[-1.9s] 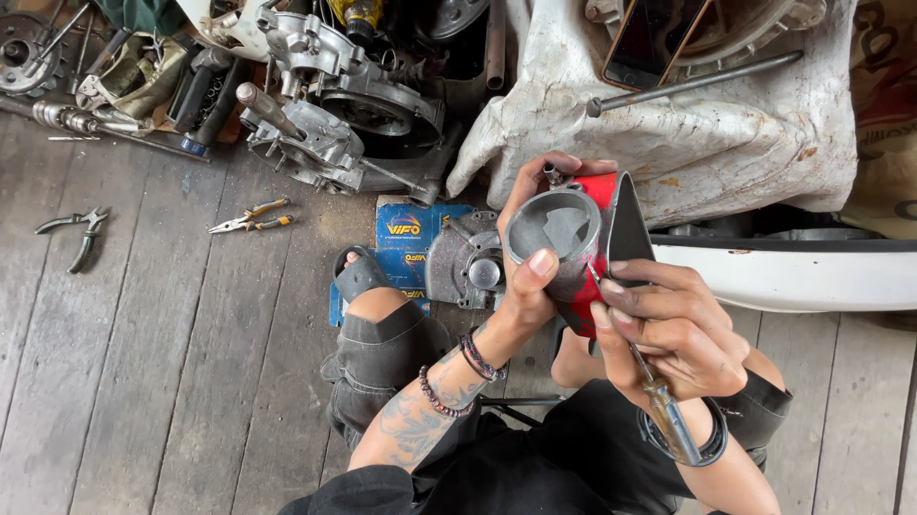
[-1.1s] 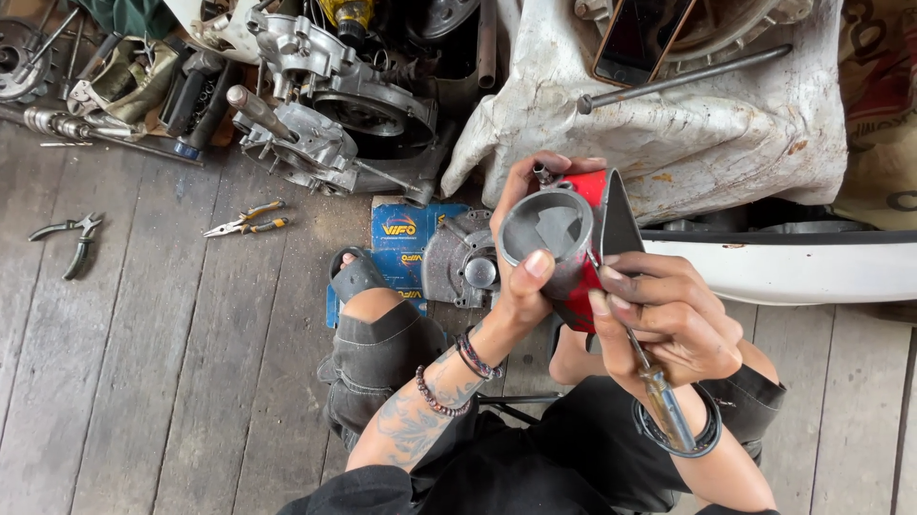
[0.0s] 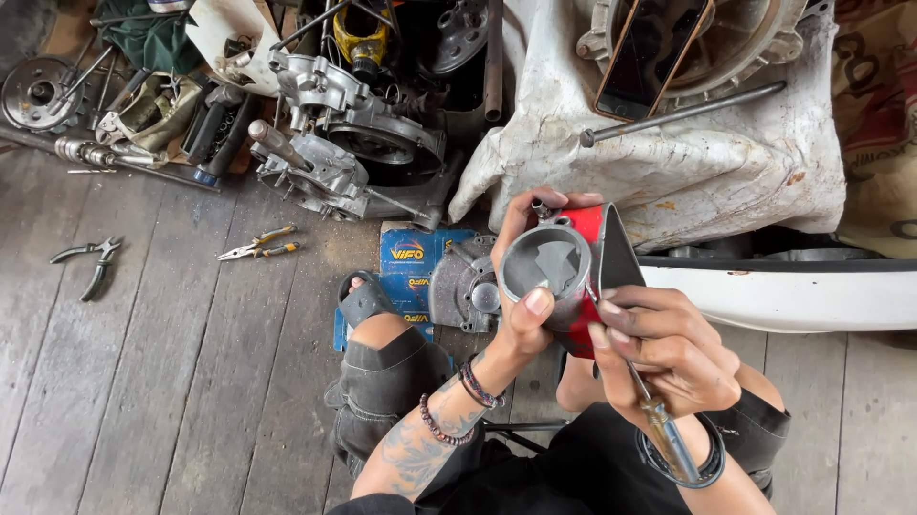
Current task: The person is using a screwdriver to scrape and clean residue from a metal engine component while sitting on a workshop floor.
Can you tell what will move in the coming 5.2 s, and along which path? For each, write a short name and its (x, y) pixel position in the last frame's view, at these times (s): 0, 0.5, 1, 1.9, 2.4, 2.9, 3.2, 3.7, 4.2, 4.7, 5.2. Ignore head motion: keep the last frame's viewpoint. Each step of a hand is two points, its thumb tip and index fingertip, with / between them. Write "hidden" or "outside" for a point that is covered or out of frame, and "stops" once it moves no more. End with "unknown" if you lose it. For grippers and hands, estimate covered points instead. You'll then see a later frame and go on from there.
right hand: (599, 320)/(621, 348) (590, 328)/(614, 355) (593, 310)/(609, 341) (593, 322)/(607, 338) (596, 322)/(608, 340) (588, 330)/(601, 345) (592, 326)/(607, 344) (593, 320)/(607, 337) (590, 330)/(607, 346) (592, 321)/(608, 340) (593, 320)/(611, 340)

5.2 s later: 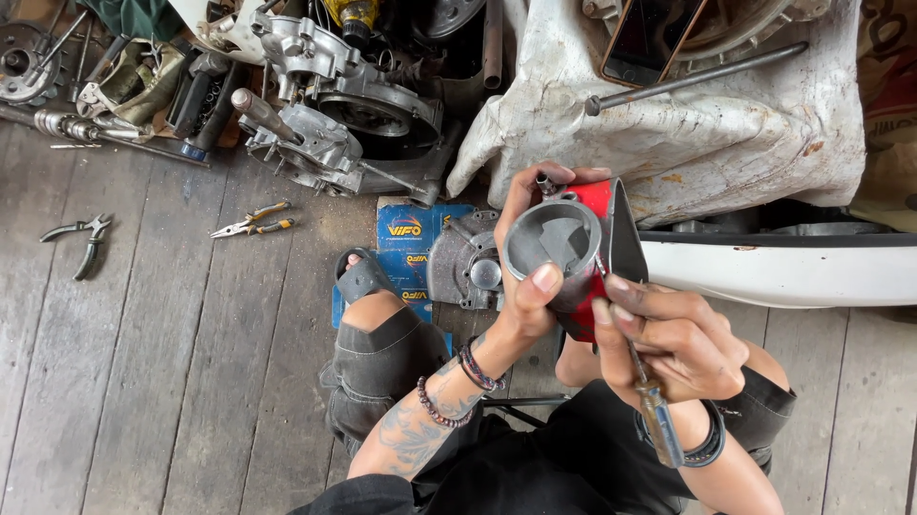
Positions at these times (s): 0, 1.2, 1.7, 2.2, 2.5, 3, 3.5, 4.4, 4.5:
red and grey metal engine housing: (576, 253) (571, 252) (574, 251) (590, 289) (562, 254) (530, 232) (527, 221) (556, 231) (555, 231)
screwdriver with translucent handle: (640, 370) (629, 377) (638, 373) (826, 346) (844, 321) (747, 326) (664, 388) (628, 375) (647, 367)
left hand: (551, 276)/(570, 180) (549, 257)/(569, 170) (554, 255)/(574, 169) (544, 235)/(600, 183) (563, 295)/(570, 187) (529, 267)/(538, 176) (551, 269)/(511, 159) (522, 254)/(535, 158) (518, 250)/(537, 156)
right hand: (598, 299)/(615, 320) (580, 308)/(599, 326) (589, 304)/(607, 320) (786, 325)/(782, 320) (854, 317)/(815, 295) (777, 346)/(747, 309) (670, 377)/(627, 351) (590, 316)/(602, 315) (591, 322)/(597, 317)

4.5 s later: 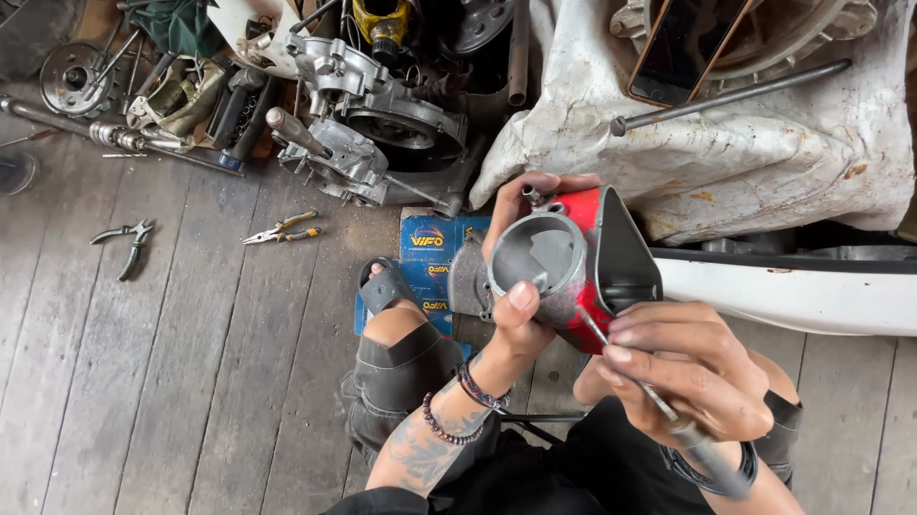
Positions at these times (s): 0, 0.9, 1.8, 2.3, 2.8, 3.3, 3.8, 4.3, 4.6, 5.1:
screwdriver with translucent handle: (663, 406) (640, 407) (642, 395) (645, 395) (642, 389) (650, 388) (649, 388) (641, 382) (643, 381) (639, 371)
left hand: (532, 286)/(555, 189) (527, 294)/(549, 195) (543, 278)/(558, 202) (547, 277)/(558, 203) (542, 273)/(557, 199) (547, 269)/(563, 202) (547, 266)/(562, 200) stops
right hand: (607, 356)/(613, 351) (592, 351)/(617, 373) (597, 336)/(627, 367) (598, 334)/(631, 366) (596, 328)/(627, 365) (601, 324)/(634, 359) (598, 322)/(635, 364) (596, 319)/(629, 362) (596, 313)/(630, 360) (598, 302)/(632, 352)

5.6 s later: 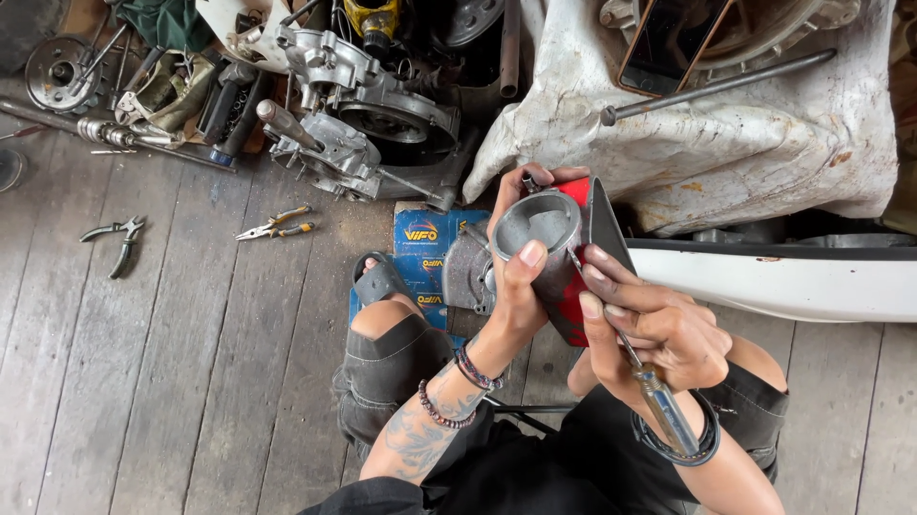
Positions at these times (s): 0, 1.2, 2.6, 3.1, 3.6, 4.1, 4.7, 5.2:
red and grey metal engine housing: (562, 253) (566, 256) (560, 262) (567, 257) (553, 262) (541, 250) (550, 263) (570, 276)
screwdriver with translucent handle: (632, 356) (643, 366) (645, 366) (644, 368) (621, 393) (613, 391) (804, 297) (646, 312)
left hand: (538, 249)/(552, 189) (538, 256)/(556, 191) (533, 258)/(551, 193) (536, 267)/(551, 191) (528, 281)/(537, 198) (529, 275)/(532, 195) (486, 218)/(515, 173) (511, 209)/(539, 174)
right hand: (586, 290)/(619, 336) (599, 297)/(636, 342) (598, 303)/(636, 346) (600, 307)/(637, 346) (581, 331)/(607, 360) (573, 341)/(599, 362) (818, 299)/(722, 265) (608, 284)/(598, 283)

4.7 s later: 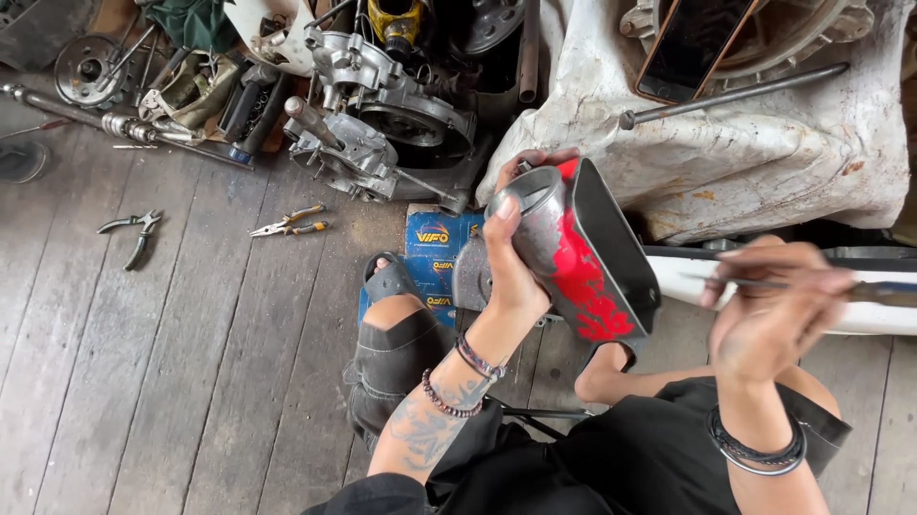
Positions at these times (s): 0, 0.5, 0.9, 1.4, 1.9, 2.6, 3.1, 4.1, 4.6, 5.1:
red and grey metal engine housing: (576, 250) (592, 268) (670, 259) (649, 282) (648, 272) (667, 263) (668, 282) (706, 270) (690, 287) (684, 275)
screwdriver with translucent handle: (824, 288) (666, 304) (734, 318) (705, 340) (685, 353) (729, 360) (744, 372) (789, 369) (767, 378) (760, 363)
left hand: (517, 204)/(544, 164) (537, 200)/(563, 169) (599, 154)/(596, 106) (655, 267)/(662, 221) (604, 237)/(628, 214) (610, 297)/(595, 273) (634, 349)/(680, 255) (659, 374)/(726, 294) (663, 377)/(729, 278) (655, 382)/(722, 289)
right hand: (838, 287)/(742, 259) (629, 276)/(619, 276) (693, 277)/(703, 308) (655, 301)/(670, 314) (630, 312)/(652, 323) (692, 311)/(701, 335) (702, 320)/(727, 355) (742, 307)/(746, 344) (719, 319)/(733, 351) (717, 301)/(723, 341)

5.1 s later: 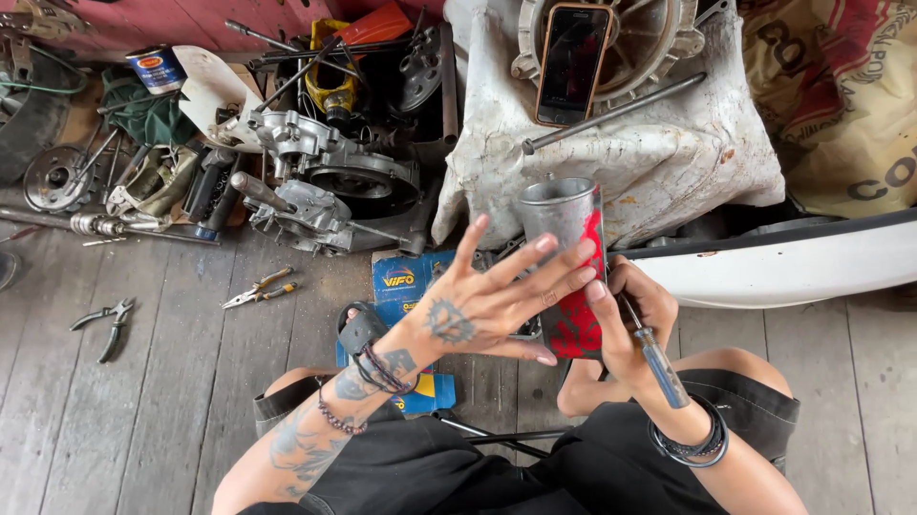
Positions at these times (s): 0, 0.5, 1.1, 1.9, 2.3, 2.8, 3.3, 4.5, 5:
red and grey metal engine housing: (567, 266) (549, 274) (518, 271) (462, 261) (419, 274) (434, 267) (441, 259) (447, 253) (467, 246)
screwdriver with translucent handle: (640, 330) (637, 346) (639, 353) (570, 342) (534, 345) (530, 336) (546, 338) (535, 323) (545, 311)
left hand: (565, 366)/(593, 272) (495, 255)/(479, 158) (519, 269)/(499, 190) (446, 274)/(440, 192) (404, 280)/(401, 202) (415, 270)/(417, 194) (419, 275)/(419, 196) (424, 254)/(420, 196) (434, 236)/(434, 208)
right hand: (594, 283)/(613, 318) (583, 296)/(604, 331) (615, 298)/(579, 284) (530, 297)/(548, 296) (501, 302)/(522, 302) (508, 295)/(520, 290) (511, 304)/(530, 300) (494, 280)/(516, 302) (500, 261)/(518, 287)

